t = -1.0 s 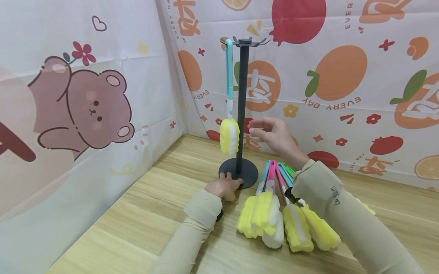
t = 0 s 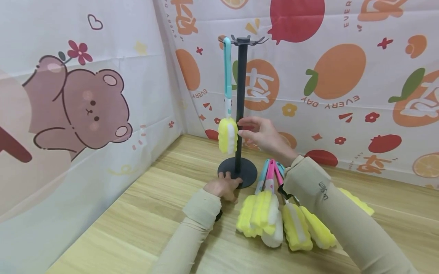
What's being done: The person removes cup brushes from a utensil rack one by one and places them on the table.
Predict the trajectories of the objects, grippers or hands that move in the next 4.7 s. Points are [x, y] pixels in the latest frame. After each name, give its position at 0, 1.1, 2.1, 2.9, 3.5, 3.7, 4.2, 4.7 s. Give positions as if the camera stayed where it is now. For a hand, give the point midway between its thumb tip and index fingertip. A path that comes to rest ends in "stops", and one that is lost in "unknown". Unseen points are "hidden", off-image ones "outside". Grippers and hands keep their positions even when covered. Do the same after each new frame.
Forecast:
yellow sponge cup brush with teal handle: [228, 107] [227, 107] [227, 109] [225, 113] [239, 122] [246, 125] [255, 127] [266, 128]
right hand: [227, 127] [217, 113] [211, 119] [211, 122] [226, 131] [231, 133] [242, 135] [252, 136]

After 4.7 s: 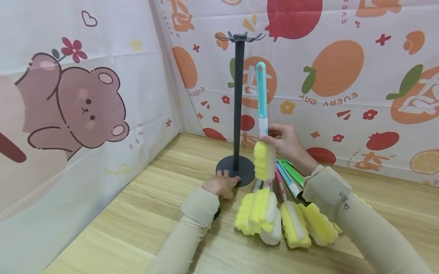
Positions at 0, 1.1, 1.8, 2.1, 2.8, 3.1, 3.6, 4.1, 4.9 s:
yellow sponge cup brush with teal handle: [263, 126] [280, 125] [279, 131] [282, 134] [282, 146] [282, 147] [282, 153] [282, 162] [282, 174]
right hand: [249, 134] [265, 134] [265, 139] [268, 143] [270, 151] [271, 152] [271, 157] [270, 166] [271, 173]

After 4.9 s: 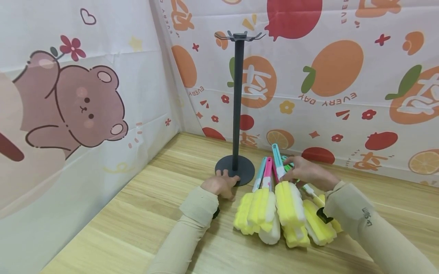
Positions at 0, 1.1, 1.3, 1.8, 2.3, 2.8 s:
yellow sponge cup brush with teal handle: [281, 174] [279, 183] stops
right hand: [270, 173] [267, 181] [267, 180] [274, 172] [295, 163] [328, 166]

